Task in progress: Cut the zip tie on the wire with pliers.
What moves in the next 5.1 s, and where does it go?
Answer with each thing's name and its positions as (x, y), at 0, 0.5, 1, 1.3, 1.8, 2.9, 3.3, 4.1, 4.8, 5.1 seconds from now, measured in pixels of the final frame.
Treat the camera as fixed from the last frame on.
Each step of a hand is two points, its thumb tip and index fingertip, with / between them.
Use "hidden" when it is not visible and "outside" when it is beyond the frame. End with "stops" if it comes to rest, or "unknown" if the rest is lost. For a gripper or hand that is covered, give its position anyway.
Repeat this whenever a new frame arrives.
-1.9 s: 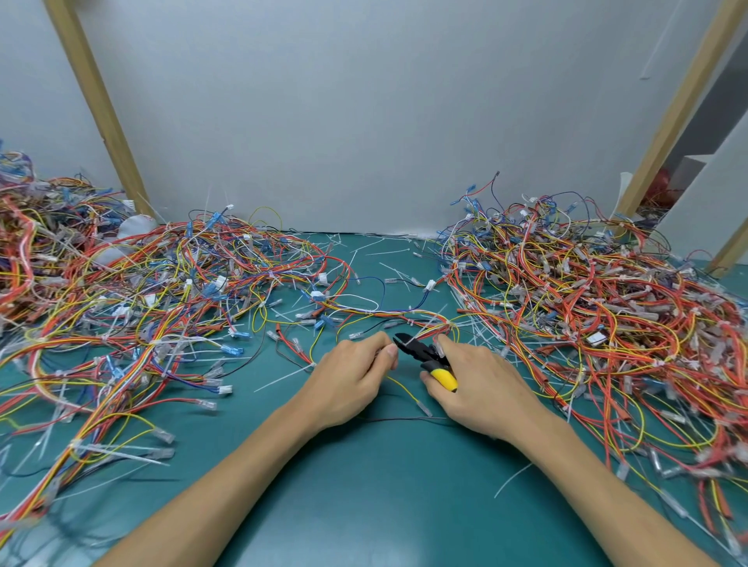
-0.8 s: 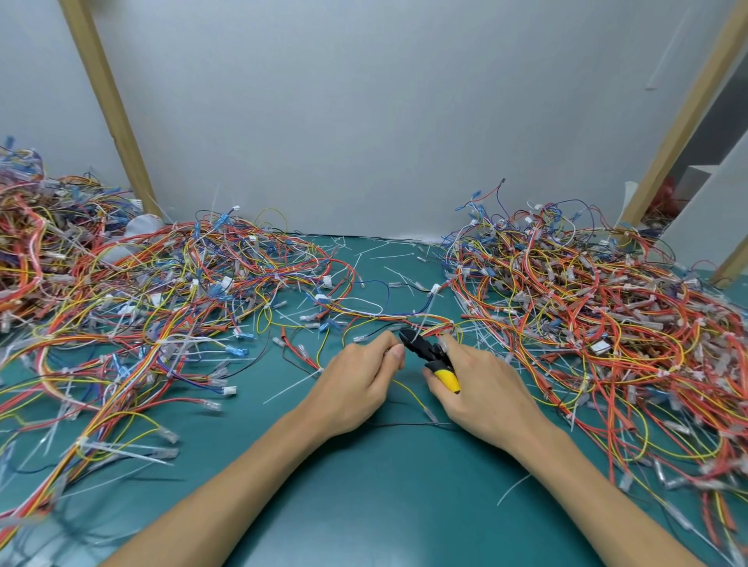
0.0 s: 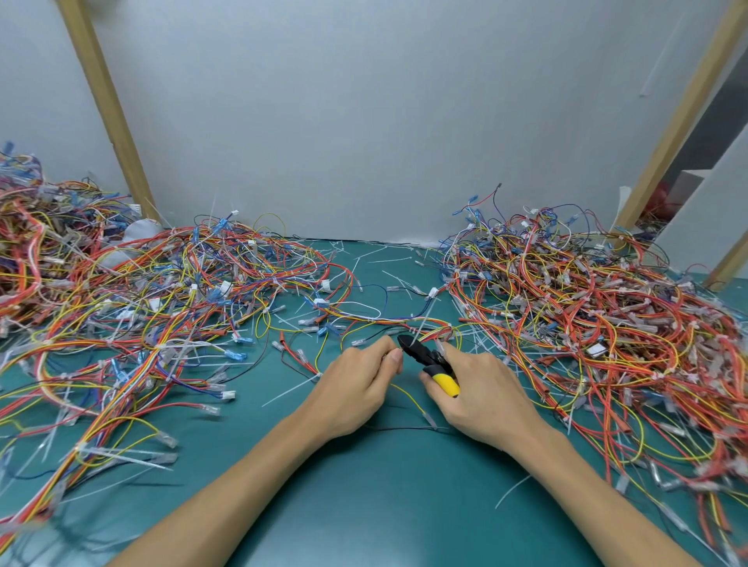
yellow-handled cutting pliers: (431, 364) (430, 365) (427, 350) (427, 347) (434, 352) (444, 355) (444, 355) (447, 356) (520, 305) (555, 304)
red, yellow and blue wire harness with zip ties: (392, 336) (389, 335) (385, 330) (383, 330) (388, 333) (394, 340) (394, 342) (395, 341) (410, 345) (400, 357)
left hand: (398, 351)/(395, 373) (388, 340)/(389, 367) (381, 331)/(385, 357) (380, 332)/(384, 357) (384, 336)/(387, 363) (393, 343)/(397, 368) (392, 344)/(395, 367) (394, 344)/(396, 368) (396, 325)/(403, 311) (316, 267)/(327, 245)
right hand: (421, 376)/(440, 375) (424, 398)/(434, 360) (423, 374)/(427, 339) (424, 366)/(432, 336) (442, 376)/(468, 368) (464, 378)/(476, 367) (464, 377)/(487, 374) (470, 387)/(479, 382) (492, 329)/(485, 317) (518, 314)/(512, 307)

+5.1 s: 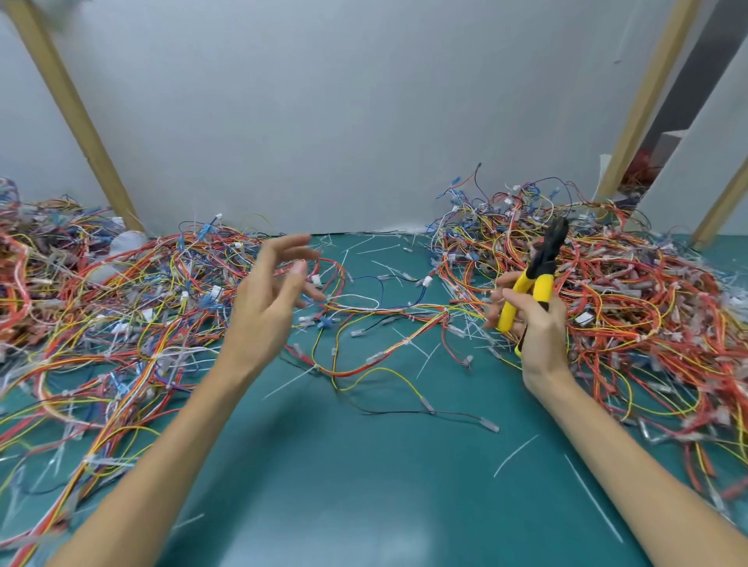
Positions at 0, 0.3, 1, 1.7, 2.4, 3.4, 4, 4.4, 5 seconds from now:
yellow-handled cutting pliers: (538, 278) (487, 303) (407, 365) (451, 319) (483, 308) (491, 311) (480, 312) stops
red, yellow and blue wire harness with zip ties: (395, 341) (395, 341) (380, 333) (408, 325) (414, 327) (415, 340) stops
left hand: (301, 264)/(309, 241) (304, 332)/(314, 331) (337, 331)/(335, 331) (373, 360)/(386, 340) (379, 364)/(367, 374) (380, 383)/(367, 385) (380, 379)/(367, 383) stops
right hand: (503, 291)/(497, 285) (468, 312)/(479, 295) (435, 373)/(427, 346) (461, 340)/(456, 292) (468, 322)/(468, 296) (485, 292)/(456, 321) (471, 297)/(447, 323) (474, 299)/(447, 331) (479, 298)/(454, 327)

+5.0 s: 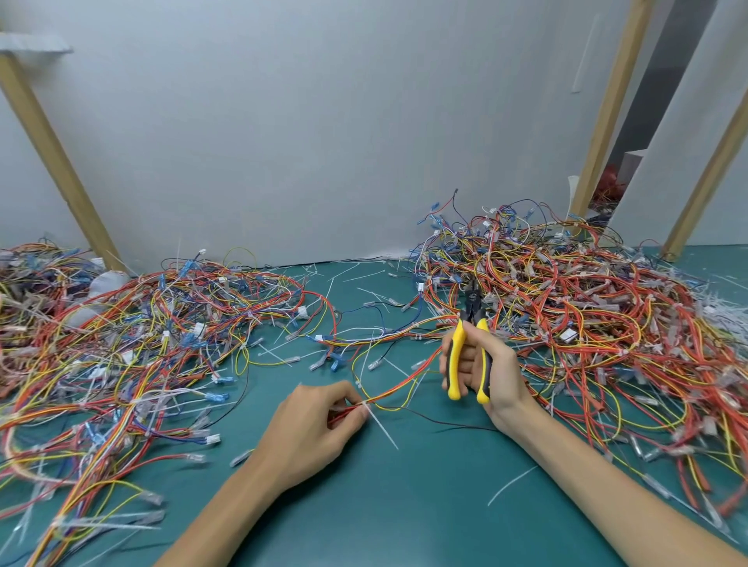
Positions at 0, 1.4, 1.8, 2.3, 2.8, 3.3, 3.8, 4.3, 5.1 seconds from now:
yellow-handled cutting pliers: (470, 337) (458, 341) (400, 380) (452, 339) (410, 360) (407, 363) (407, 363) (405, 369) (397, 375)
red, yellow and blue wire harness with zip ties: (400, 365) (381, 350) (369, 362) (370, 391) (373, 403) stops
left hand: (368, 406)/(356, 415) (371, 385)/(362, 417) (334, 350)/(354, 366) (322, 350)/(324, 353) (329, 365)/(337, 383) (332, 367)/(339, 385) (333, 368)/(340, 384) (334, 368)/(345, 387) (349, 376)/(356, 396)
right hand: (462, 322)/(440, 352) (446, 336)/(416, 339) (389, 375)/(362, 374) (433, 347)/(426, 348) (425, 393)/(431, 349) (424, 393)/(428, 349) (413, 393)/(427, 353) (410, 383)/(420, 366) (406, 396)/(408, 366)

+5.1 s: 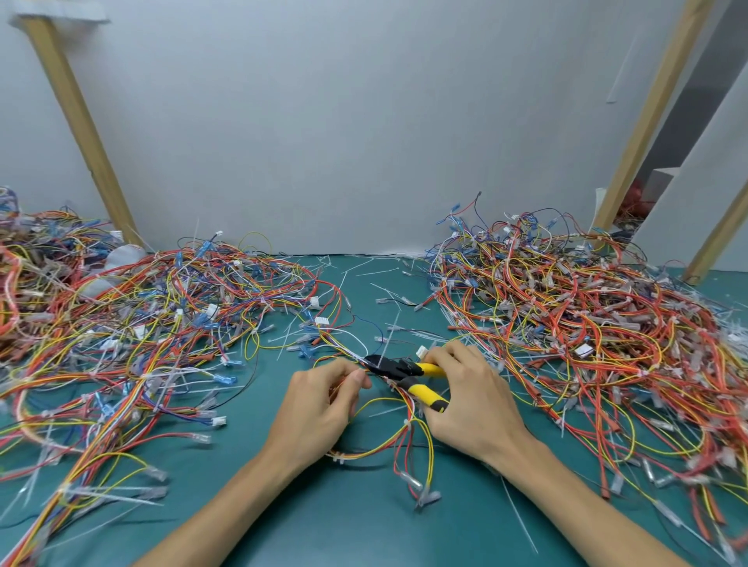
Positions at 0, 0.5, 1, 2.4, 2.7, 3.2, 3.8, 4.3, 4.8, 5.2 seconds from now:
yellow-handled cutting pliers: (408, 375) (409, 379) (411, 381) (410, 366) (412, 364) (412, 366) (416, 364) (422, 366) stops
left hand: (360, 371)/(366, 392) (358, 370)/(366, 392) (357, 372)/(367, 391) (360, 353)/(371, 371) (363, 351)/(370, 370) (362, 352)/(354, 379) (363, 348)/(372, 386) (377, 353)/(391, 376) (375, 363)/(388, 390) (378, 363)/(398, 380)
right hand: (416, 397)/(420, 367) (422, 400)/(433, 386) (427, 398)/(437, 384) (425, 384)/(430, 369) (429, 384)/(434, 368) (435, 390)/(442, 378) (436, 389)/(447, 380) (434, 391)/(452, 388) (428, 393)/(451, 387) (434, 391)/(435, 360)

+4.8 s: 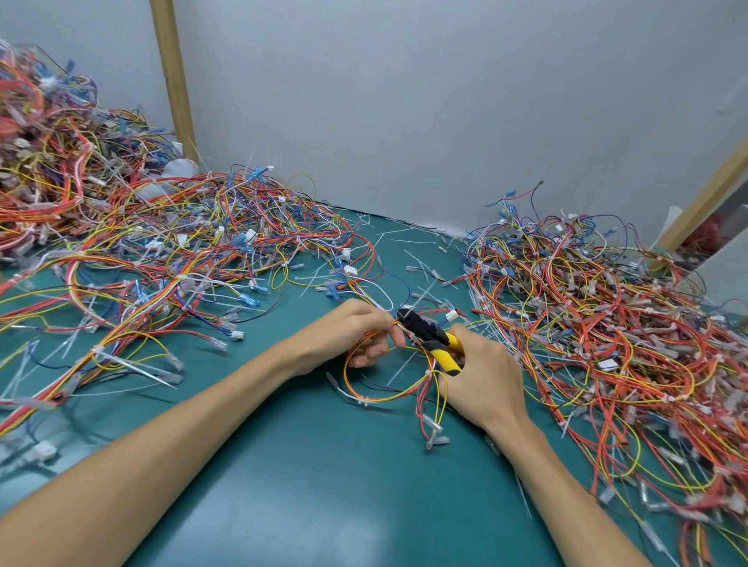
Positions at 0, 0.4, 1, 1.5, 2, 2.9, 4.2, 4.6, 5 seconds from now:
yellow-handled cutting pliers: (435, 339) (437, 338) (439, 337) (440, 328) (444, 334) (442, 338) (491, 313) (525, 314) (534, 315)
red, yellow and blue wire harness with zip ties: (401, 360) (404, 358) (403, 359) (404, 355) (404, 357) (403, 358) (406, 347) (392, 340) (384, 334)
left hand: (394, 320)/(400, 347) (396, 320)/(412, 341) (395, 319)/(409, 341) (392, 312)/(408, 333) (396, 315)/(410, 338) (393, 319)/(409, 340) (377, 278)/(395, 293) (354, 256)/(355, 264) (283, 243)/(281, 221)
right hand: (438, 361)/(462, 362) (444, 363)/(452, 334) (459, 365)/(459, 342) (449, 354)/(456, 318) (447, 349)/(478, 359) (451, 355)/(478, 364) (480, 343)/(491, 357) (491, 335)/(497, 337) (494, 334)/(497, 332)

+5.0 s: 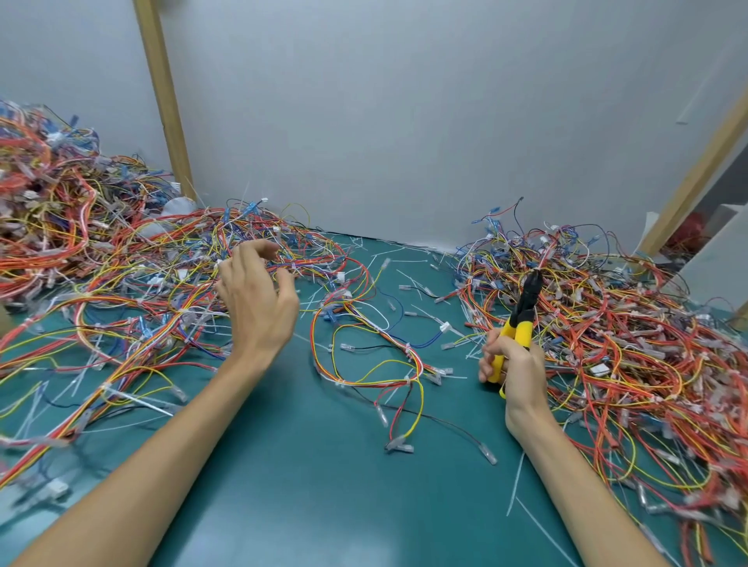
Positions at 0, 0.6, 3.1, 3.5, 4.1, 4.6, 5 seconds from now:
yellow-handled cutting pliers: (521, 325) (518, 325) hidden hidden (534, 331) (523, 319) (486, 317)
red, yellow and blue wire harness with zip ties: (380, 353) (374, 358) hidden hidden (461, 384) (413, 370) (410, 378)
left hand: (278, 273)/(275, 252) (313, 278)/(327, 272) (410, 327)/(414, 316) (317, 296)/(311, 293) (381, 310)/(393, 322) (389, 289)/(385, 298) (397, 338)/(395, 344)

